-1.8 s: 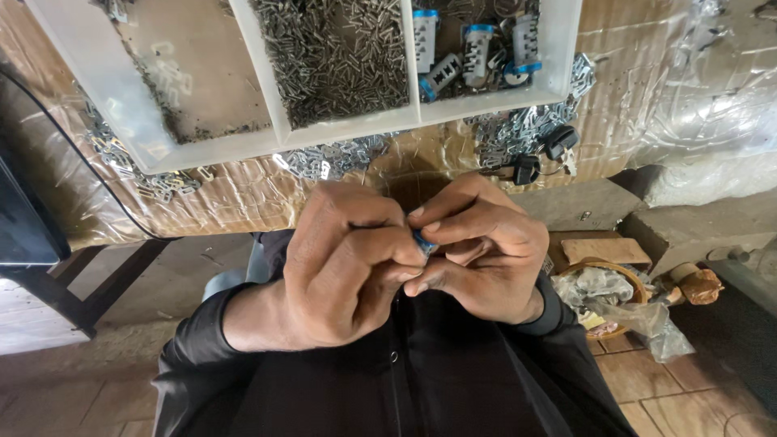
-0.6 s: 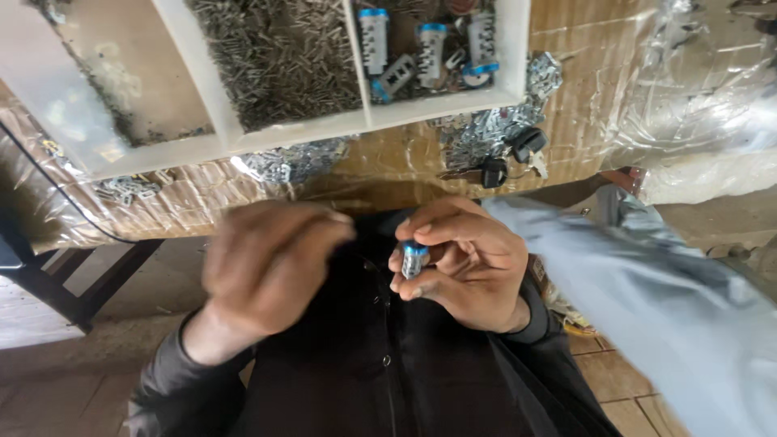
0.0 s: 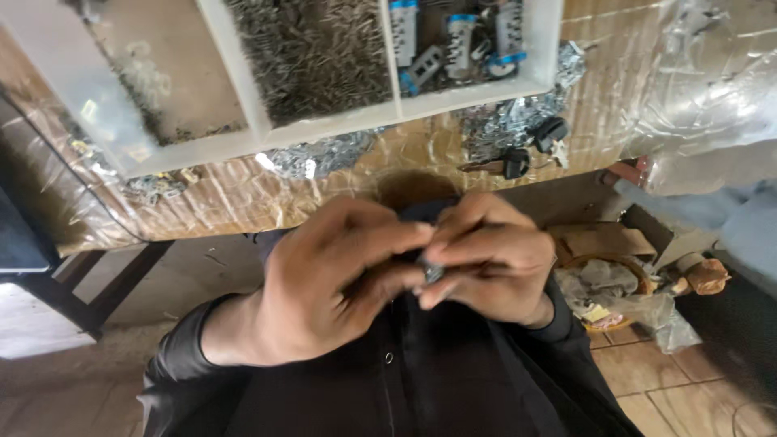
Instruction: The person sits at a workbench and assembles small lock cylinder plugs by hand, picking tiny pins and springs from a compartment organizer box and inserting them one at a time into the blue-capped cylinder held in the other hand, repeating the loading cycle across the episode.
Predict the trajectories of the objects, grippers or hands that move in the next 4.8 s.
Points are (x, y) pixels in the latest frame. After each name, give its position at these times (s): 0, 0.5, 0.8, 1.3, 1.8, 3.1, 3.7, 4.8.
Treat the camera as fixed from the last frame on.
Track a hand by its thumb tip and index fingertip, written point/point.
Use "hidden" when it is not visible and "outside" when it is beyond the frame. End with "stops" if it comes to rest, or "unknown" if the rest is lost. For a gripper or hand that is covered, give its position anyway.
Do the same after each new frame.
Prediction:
blue-capped lock cylinder plug: (431, 268) (477, 267) (467, 253) (383, 258) (354, 247) (554, 246) (406, 240) hidden
bunch of black-headed keys: (533, 148) (533, 148) (533, 148) (533, 148) (533, 148) (533, 148) (330, 267) hidden
left hand: (413, 269)/(420, 234) (401, 221)/(410, 206) (407, 207)/(410, 205) (371, 278)/(362, 259) (321, 267)/(290, 231) (479, 242)/(481, 198) (355, 272)/(359, 256) (295, 37)/(279, 20)
right hand: (430, 303)/(437, 262) (470, 294)/(486, 250) (458, 283)/(475, 239) (400, 280)/(392, 232) (363, 288)/(349, 236) (552, 277)/(565, 228) (444, 229)/(439, 198) (496, 53)/(497, 18)

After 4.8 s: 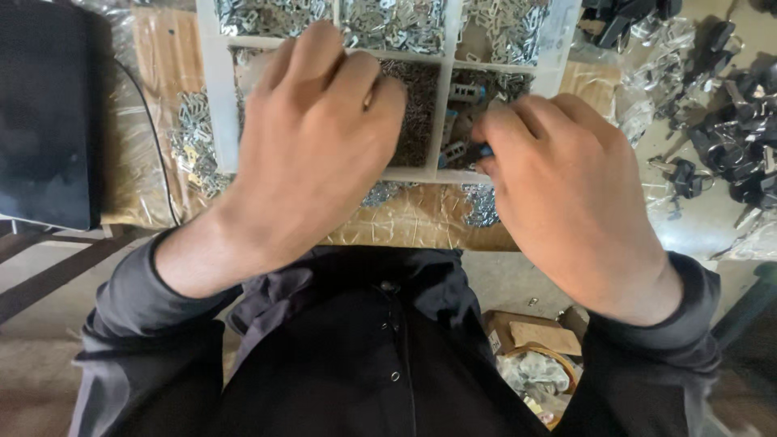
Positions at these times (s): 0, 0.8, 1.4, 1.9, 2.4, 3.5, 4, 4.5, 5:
blue-capped lock cylinder plug: (483, 151) (448, 115) (450, 112) (441, 125) (436, 126) (438, 125) (470, 96) (458, 118) (461, 120)
left hand: (367, 116)/(364, 104) (403, 129)/(391, 113) (412, 131)/(412, 120) (419, 135)/(411, 119) (415, 140)/(405, 124) (417, 145)/(412, 124) (411, 113)/(403, 95) (424, 126)/(417, 107) (414, 129)/(412, 110)
right hand: (495, 161)/(501, 141) (442, 144)/(461, 91) (448, 130)/(463, 85) (447, 143)/(456, 120) (444, 144)/(448, 123) (445, 149)/(455, 122) (456, 125)/(484, 63) (457, 136)/(472, 95) (456, 132)/(480, 100)

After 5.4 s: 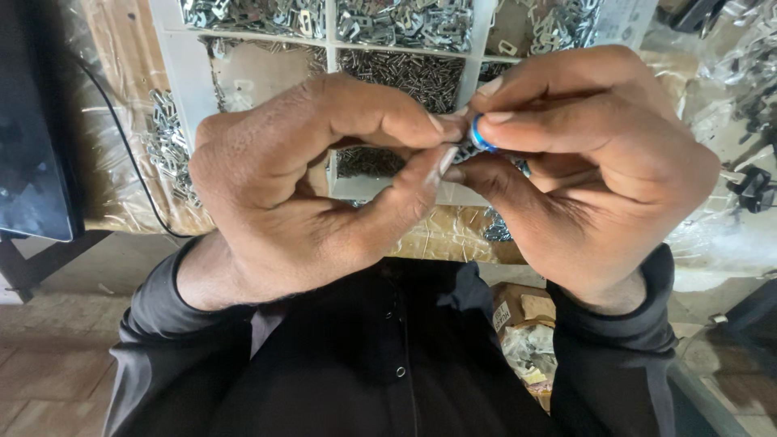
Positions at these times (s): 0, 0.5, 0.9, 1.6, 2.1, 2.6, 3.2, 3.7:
blue-capped lock cylinder plug: (474, 138) (503, 104) (480, 134) (476, 139) (522, 104) (492, 118) (491, 135) (514, 107)
left hand: (425, 159)/(408, 132) (438, 111)/(437, 97) (449, 147)/(440, 132) (433, 150)/(422, 127) (457, 129)/(442, 101) (444, 137)/(434, 102) (456, 138)/(433, 96) (426, 100)/(426, 97)
right hand: (474, 151)/(500, 126) (493, 136)/(534, 65) (490, 155)/(508, 107) (479, 159)/(503, 115) (489, 122)/(528, 60) (488, 136)/(530, 84) (479, 144)/(524, 95) (499, 135)/(544, 69)

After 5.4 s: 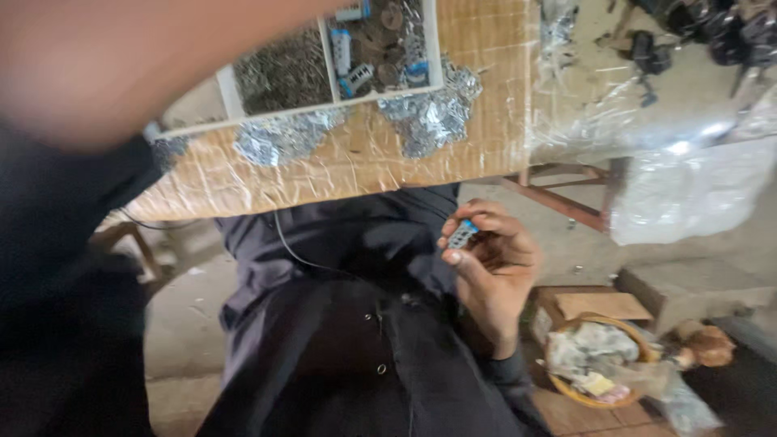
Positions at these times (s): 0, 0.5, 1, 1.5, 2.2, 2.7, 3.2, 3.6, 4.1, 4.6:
blue-capped lock cylinder plug: (463, 234) (590, 159) (544, 192) (422, 244) (419, 244) (384, 225) (332, 229) (283, 260) (301, 254) (334, 230)
bunch of black-headed keys: hidden (488, 145) (458, 143) stops
right hand: (448, 256)/(481, 224) (550, 177)/(610, 134) (523, 217)/(578, 163) (416, 269)/(429, 223) (411, 264)/(423, 224) (372, 250)/(385, 202) (342, 258)/(339, 225) (300, 283)/(281, 249) (312, 284)/(296, 240) (345, 261)/(337, 205)

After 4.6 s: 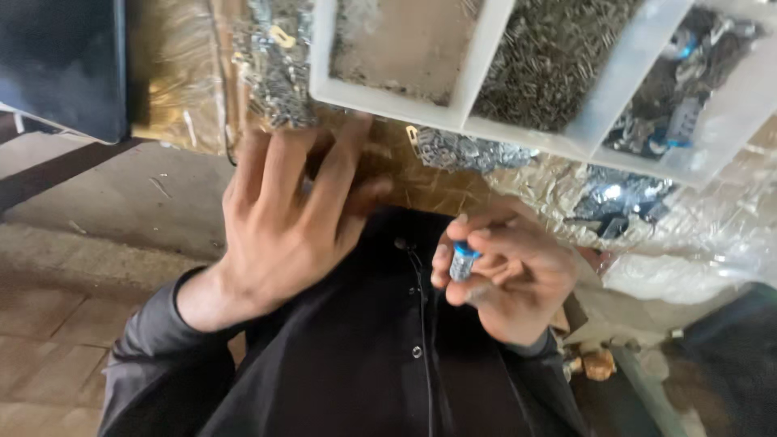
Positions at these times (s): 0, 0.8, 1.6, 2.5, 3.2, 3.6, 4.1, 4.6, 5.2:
blue-capped lock cylinder plug: (463, 261) (455, 250) (456, 275) (416, 264) (471, 261) (478, 268) (545, 297) (507, 289) (482, 266)
left hand: (371, 182)/(339, 124) (431, 269)/(425, 260) (351, 216)/(351, 212) (359, 193)/(334, 134) (299, 128)/(304, 132) (453, 273)/(480, 274) (526, 198)/(585, 162) (468, 233)/(485, 229) (355, 195)/(367, 197)
right hand: (459, 295)/(483, 240) (447, 271)/(464, 233) (449, 300)/(472, 260) (414, 293)/(425, 244) (454, 288)/(481, 243) (468, 293)/(482, 252) (535, 324)/(557, 288) (497, 310)/(520, 277) (470, 293)/(497, 245)

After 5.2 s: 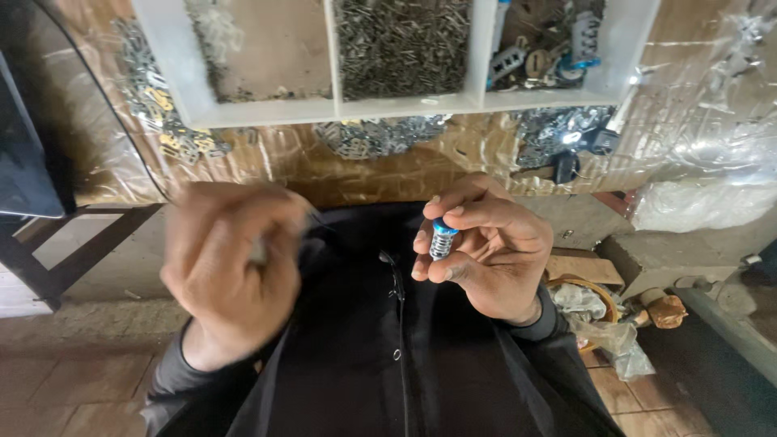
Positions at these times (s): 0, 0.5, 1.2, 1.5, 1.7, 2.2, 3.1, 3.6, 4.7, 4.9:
blue-capped lock cylinder plug: (442, 239) (405, 244) (437, 238) (407, 234) (409, 234) (656, 242) hidden hidden hidden hidden
blue-capped lock cylinder plug: (585, 40) (585, 40) (585, 40) (585, 40) (585, 40) (585, 40) (585, 40) (578, 6) (496, 26) (504, 39)
bunch of black-headed keys: (584, 154) (584, 154) (584, 154) (584, 154) (584, 154) (597, 145) hidden hidden hidden hidden
left hand: (298, 202)/(303, 201) (380, 278)/(385, 270) (298, 179)/(294, 173) (389, 260)/(373, 253) (392, 262)/(387, 245) (524, 185)/(550, 163) (163, 423)/(151, 430) outside (482, 5)/outside (448, 55)/(452, 22)
right hand: (438, 269)/(450, 215) (413, 275)/(411, 230) (440, 261)/(445, 213) (417, 259)/(421, 214) (406, 266)/(409, 217) (645, 252)/(663, 224) (430, 227)/(466, 161) (572, 27)/outside (476, 75)/outside (476, 88)/(521, 4)

